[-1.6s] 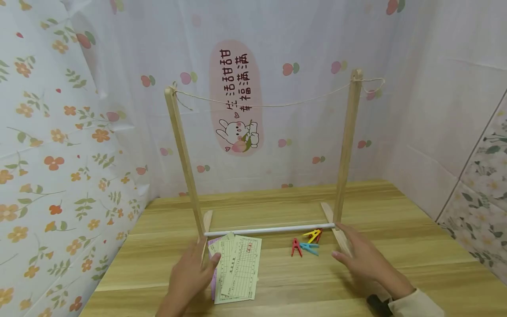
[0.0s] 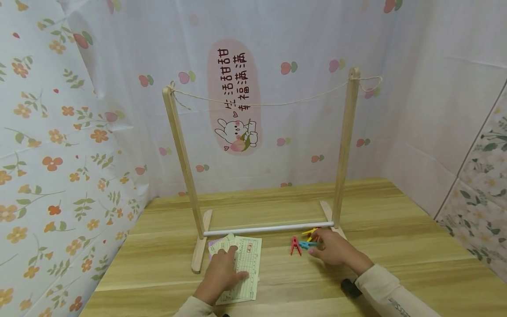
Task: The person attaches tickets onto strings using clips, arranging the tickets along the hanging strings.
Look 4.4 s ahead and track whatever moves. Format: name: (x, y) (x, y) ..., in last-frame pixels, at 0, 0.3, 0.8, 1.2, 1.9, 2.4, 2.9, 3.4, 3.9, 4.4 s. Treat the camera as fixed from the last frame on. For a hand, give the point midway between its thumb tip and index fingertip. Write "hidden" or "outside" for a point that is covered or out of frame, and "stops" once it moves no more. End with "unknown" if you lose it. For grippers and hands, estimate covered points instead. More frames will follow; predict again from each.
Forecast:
pale green paper ticket: (242, 267) (244, 267) (242, 263) (242, 264) (242, 262) (240, 261) (240, 255) (243, 250) (244, 244) (242, 236)
blue clothespin: (307, 246) (307, 246) (307, 246) (307, 246) (307, 248) (309, 243) (312, 240) (309, 235) (309, 228) (307, 221)
left hand: (245, 264) (244, 265) (244, 264) (245, 264) (241, 264) (236, 256) (236, 248) (240, 243) (241, 238) (239, 231)
right hand: (313, 246) (313, 249) (314, 249) (314, 250) (316, 251) (318, 244) (317, 238) (313, 232) (310, 225) (306, 218)

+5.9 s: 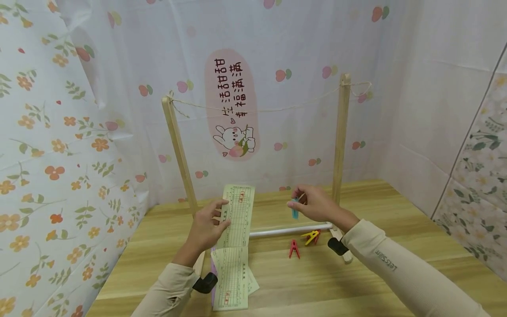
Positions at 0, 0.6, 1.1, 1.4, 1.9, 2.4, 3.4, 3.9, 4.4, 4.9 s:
pale green paper ticket: (235, 217) (233, 209) (231, 203) (229, 198) (228, 193) (227, 186) (225, 176) (224, 169) (223, 164) (221, 160)
blue clothespin: (295, 210) (290, 205) (286, 198) (283, 194) (280, 189) (275, 184) (265, 171) (263, 165) (262, 159) (256, 152)
left hand: (231, 213) (228, 206) (226, 199) (223, 195) (223, 189) (222, 183) (219, 173) (217, 166) (217, 162) (215, 157)
right hand: (293, 204) (288, 199) (284, 193) (281, 188) (278, 183) (274, 177) (266, 163) (264, 156) (263, 153) (257, 146)

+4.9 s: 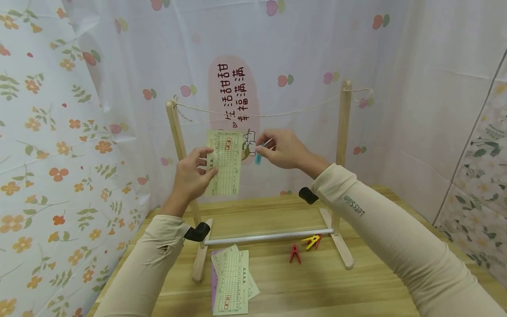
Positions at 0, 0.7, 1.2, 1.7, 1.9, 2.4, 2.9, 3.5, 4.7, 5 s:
pale green paper ticket: (223, 163) (220, 155) (217, 149) (216, 144) (216, 145) (214, 146) (211, 141) (208, 143) (206, 145) (205, 146)
blue clothespin: (258, 156) (251, 146) (246, 138) (242, 130) (240, 126) (239, 119) (234, 111) (226, 106) (205, 106) (203, 109)
left hand: (217, 160) (213, 152) (209, 147) (208, 143) (209, 143) (206, 143) (203, 138) (199, 139) (195, 140) (193, 140)
right hand: (259, 149) (252, 139) (247, 129) (243, 121) (242, 118) (240, 107) (236, 99) (228, 97) (209, 94) (207, 97)

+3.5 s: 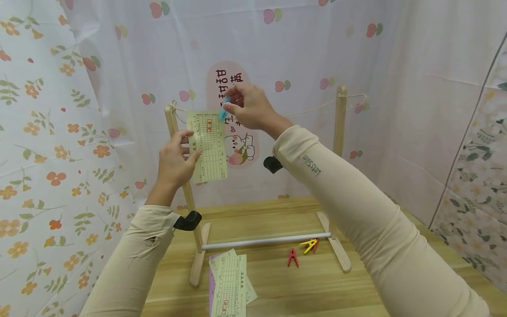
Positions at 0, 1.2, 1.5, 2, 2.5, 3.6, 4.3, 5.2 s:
blue clothespin: (224, 110) (204, 110) (202, 114) stops
left hand: (198, 142) (194, 143) (192, 144) (190, 145) (190, 144) (193, 147) (198, 158) (204, 199)
right hand: (226, 101) (208, 99) (206, 102) (205, 105) (204, 107) (217, 103) (261, 116) (295, 168)

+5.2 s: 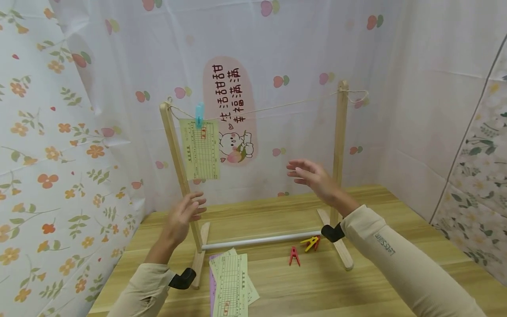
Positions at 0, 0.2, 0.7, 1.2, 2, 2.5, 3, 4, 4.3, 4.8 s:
left hand: (203, 199) (208, 209) (219, 229) (225, 242) (233, 266) (237, 278) (236, 277) (237, 273) (237, 270) (231, 264)
right hand: (295, 166) (300, 178) (304, 196) (301, 215) (300, 253) (298, 261) (297, 264) (297, 265) (298, 264) (295, 257)

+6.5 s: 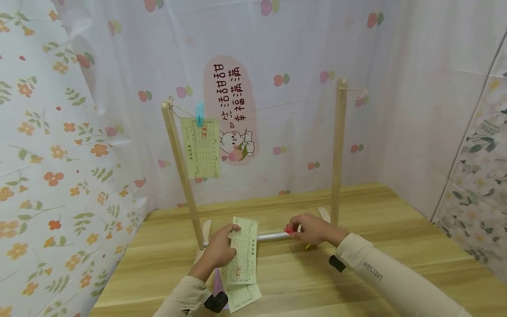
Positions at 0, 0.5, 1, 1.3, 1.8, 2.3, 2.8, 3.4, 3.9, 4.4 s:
pale green paper ticket: (242, 251) (244, 244) (246, 237) (247, 233) (249, 225) (249, 219) (250, 213) (250, 208) (250, 199) (249, 193)
red clothespin: (290, 230) (288, 223) (286, 215) (286, 211) (285, 201) (283, 194) (282, 186) (280, 179) (279, 172) (277, 167)

